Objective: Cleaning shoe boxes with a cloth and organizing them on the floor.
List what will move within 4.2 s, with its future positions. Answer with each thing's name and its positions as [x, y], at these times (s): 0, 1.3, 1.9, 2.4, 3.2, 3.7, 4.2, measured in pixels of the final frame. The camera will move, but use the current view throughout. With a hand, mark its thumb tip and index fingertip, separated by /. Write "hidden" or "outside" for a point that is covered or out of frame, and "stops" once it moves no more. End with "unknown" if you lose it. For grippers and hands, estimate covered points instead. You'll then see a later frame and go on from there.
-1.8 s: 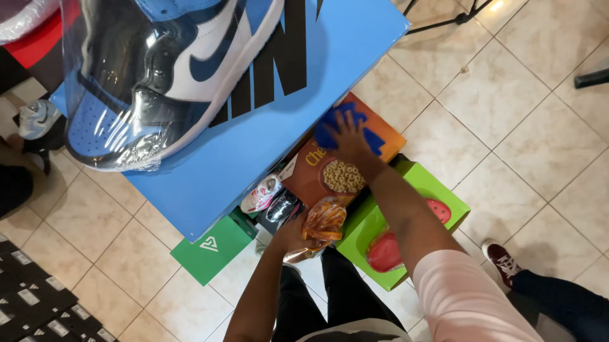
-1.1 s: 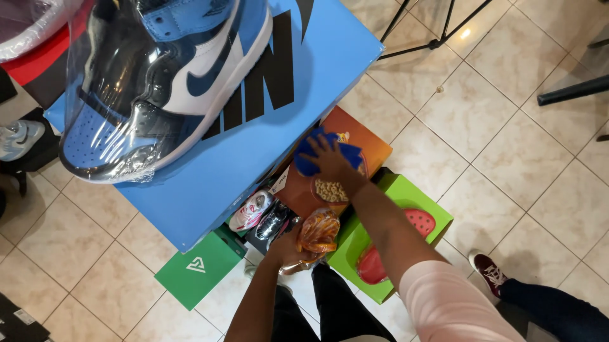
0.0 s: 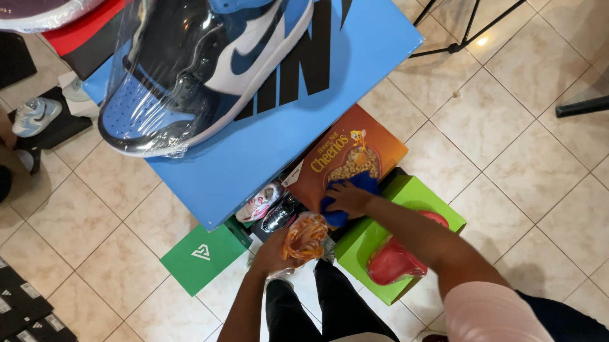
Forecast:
blue cleaning cloth: [349, 198] [371, 129] [339, 178] [353, 157] [355, 131] [348, 163] [346, 158]
plastic-wrapped orange clog: [304, 240] [281, 234] [289, 231] [336, 183] [330, 164] [329, 133] [339, 125]
left hand: [304, 264]/[295, 232] [288, 258]/[271, 229] [293, 252]/[276, 225] [334, 205]/[333, 184] [334, 164]/[320, 156] [335, 136]/[315, 129] [341, 128]/[329, 125]
right hand: [350, 216]/[328, 209] [353, 139]/[361, 112] [323, 195]/[323, 170] [335, 171]/[330, 157] [349, 135]/[355, 128] [343, 160]/[347, 155] [340, 154]/[345, 149]

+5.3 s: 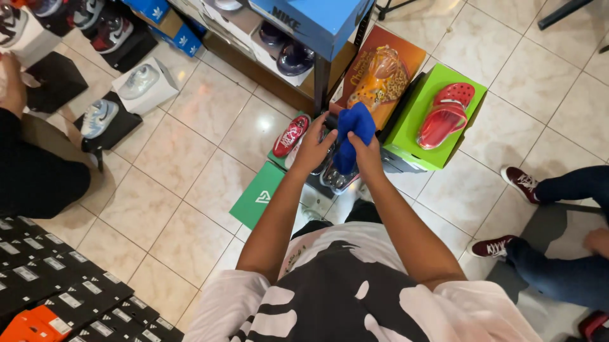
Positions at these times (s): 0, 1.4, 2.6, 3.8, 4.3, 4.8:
blue cleaning cloth: [354, 131] [211, 121] [234, 112] [242, 147] [259, 169] [267, 184]
left hand: [337, 132]/[330, 113] [200, 122]/[202, 106] [223, 105]/[233, 95] [232, 130]/[239, 127] [246, 138]/[252, 135] [253, 155]/[252, 145]
right hand: [350, 133]/[357, 125] [209, 124]/[215, 118] [228, 113]/[242, 111] [237, 147]/[246, 144] [255, 170]/[261, 167] [267, 181]/[273, 185]

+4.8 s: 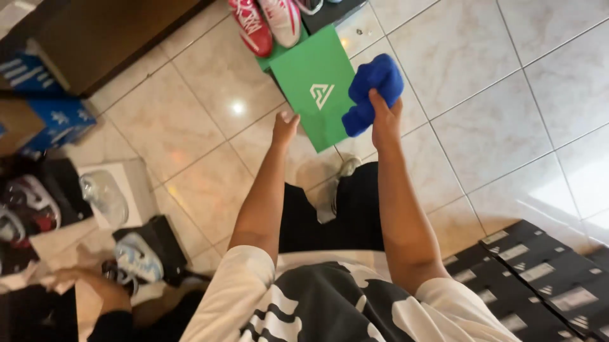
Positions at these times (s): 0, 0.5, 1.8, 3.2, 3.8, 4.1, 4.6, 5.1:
blue cleaning cloth: [373, 90] [329, 108] [379, 130] [350, 84] [375, 92] [356, 89] [348, 75] [345, 84]
green shoe box with white logo and hinged lid: [320, 93] [306, 128] [343, 118] [335, 109] [332, 105] stops
left hand: [300, 113]/[284, 111] [296, 108]/[284, 104] [378, 67]/[376, 46] [314, 118]/[308, 98] stops
right hand: [369, 86]/[378, 82] [321, 108]/[330, 104] [384, 121]/[408, 104] [353, 90]/[346, 79] [380, 98]/[384, 82] [361, 100]/[361, 86] [354, 87]/[355, 71] [337, 94]/[337, 78]

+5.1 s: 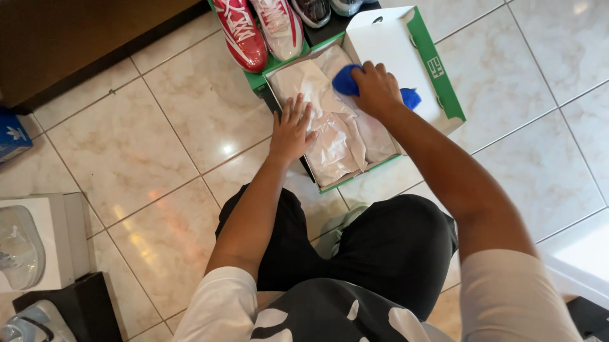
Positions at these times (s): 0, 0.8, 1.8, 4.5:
blue cleaning cloth: [366, 85] [337, 124] [375, 108] [323, 91]
white tissue paper sheet: [322, 122] [322, 122] [322, 122] [274, 126]
left hand: [317, 135]/[311, 105] [313, 129]/[308, 116] [313, 133]/[313, 115] [252, 100]/[247, 102]
right hand: [355, 99]/[355, 77] [326, 127]/[332, 108] [375, 100]/[379, 84] [326, 113]/[317, 89]

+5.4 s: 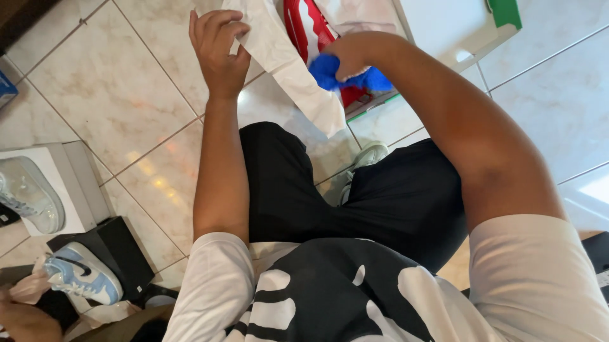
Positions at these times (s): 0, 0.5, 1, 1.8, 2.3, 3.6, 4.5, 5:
blue cleaning cloth: [344, 74] [348, 37] outside outside [362, 5] outside [460, 19] [505, 62]
green shoe box with white logo and hinged lid: [381, 40] [381, 40] [381, 40] [381, 40] [381, 40] [381, 40] [400, 24] [391, 22]
white tissue paper sheet: [290, 65] [334, 55] [339, 52] stops
left hand: [251, 31]/[247, 34] [308, 14]/[293, 12] [356, 61]/[352, 27] [331, 56]/[315, 15] [332, 56]/[318, 15] stops

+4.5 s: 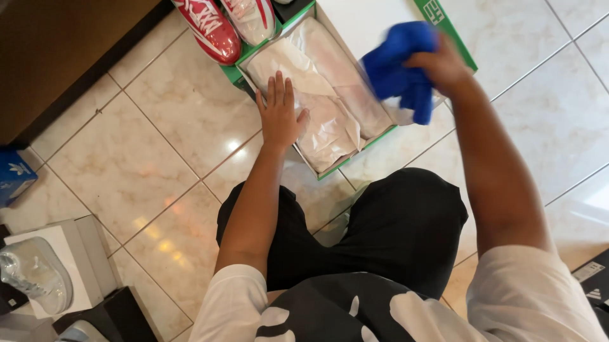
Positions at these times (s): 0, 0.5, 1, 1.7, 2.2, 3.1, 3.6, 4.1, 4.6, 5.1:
blue cleaning cloth: [402, 68] [456, 95] [477, 130] [352, 135] [346, 109] [331, 83] [280, 59] [326, 37] [311, 77] [356, 47]
green shoe box with white logo and hinged lid: [344, 81] [346, 77] [342, 79] [297, 97] [303, 86] stops
left hand: [306, 110]/[288, 80] [305, 109]/[290, 77] [303, 102]/[286, 74] [251, 91]/[247, 77] [296, 104]/[271, 79] [295, 106]/[269, 80] [301, 113]/[260, 80] [301, 117]/[261, 78] [296, 115]/[257, 78] [295, 118]/[257, 79]
right hand: [408, 63]/[407, 44] [464, 93]/[458, 81] [497, 130]/[506, 76] [356, 134]/[336, 112] [353, 118]/[330, 101] [342, 99]/[316, 74] [266, 69]/[254, 37] [337, 46]/[321, 14] [306, 95]/[282, 73] [343, 24]/[341, 30]

